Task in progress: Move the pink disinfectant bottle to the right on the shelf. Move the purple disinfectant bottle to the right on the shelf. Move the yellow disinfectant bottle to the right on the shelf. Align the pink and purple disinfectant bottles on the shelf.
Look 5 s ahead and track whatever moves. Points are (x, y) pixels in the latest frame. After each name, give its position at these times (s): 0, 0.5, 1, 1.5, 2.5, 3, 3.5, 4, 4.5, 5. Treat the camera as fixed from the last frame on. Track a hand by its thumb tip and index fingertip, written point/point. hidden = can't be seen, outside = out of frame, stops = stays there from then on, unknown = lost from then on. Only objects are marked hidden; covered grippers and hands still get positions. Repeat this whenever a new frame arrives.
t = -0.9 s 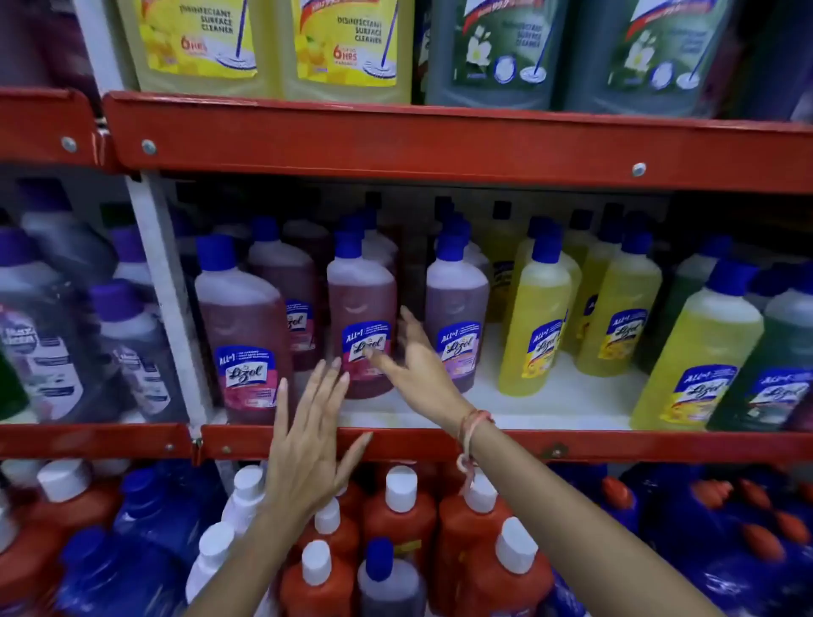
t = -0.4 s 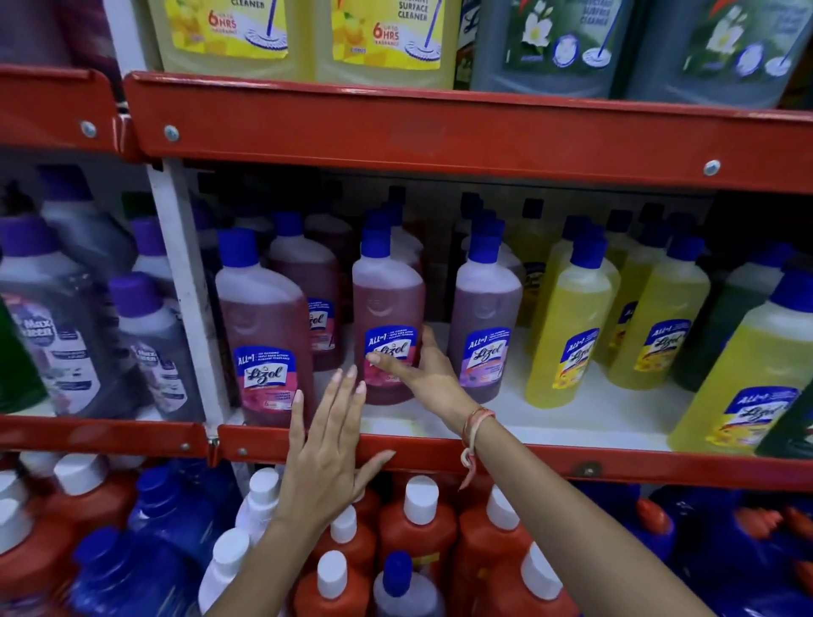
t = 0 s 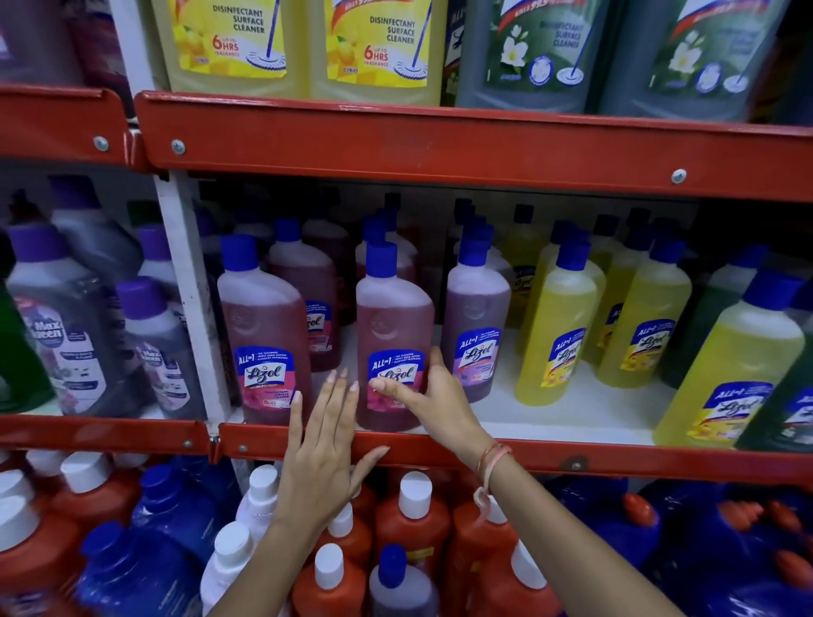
purple Lizol disinfectant bottle: (475, 326) (475, 326) (472, 328) (490, 353) (494, 359) stops
yellow Lizol disinfectant bottle: (558, 331) (558, 331) (558, 331) (558, 331) (558, 331) (562, 337) (588, 359) (599, 363) (603, 375) (603, 375)
left hand: (380, 436)/(345, 380) (379, 438)/(344, 384) (381, 437)/(343, 387) (380, 438)/(341, 393) (380, 440)/(338, 404) (383, 437)/(337, 404) (383, 436)/(339, 403) (385, 436)/(343, 397) (351, 413)/(347, 374) (348, 410)/(357, 360)
right hand: (375, 381)/(405, 354) (406, 380)/(421, 363) (457, 360)/(477, 337) (482, 386)/(490, 364) (569, 350)/(591, 329) (553, 358)/(571, 343) (581, 384)/(578, 361) (589, 400)/(601, 372) (462, 406)/(450, 390) (429, 376)/(415, 370)

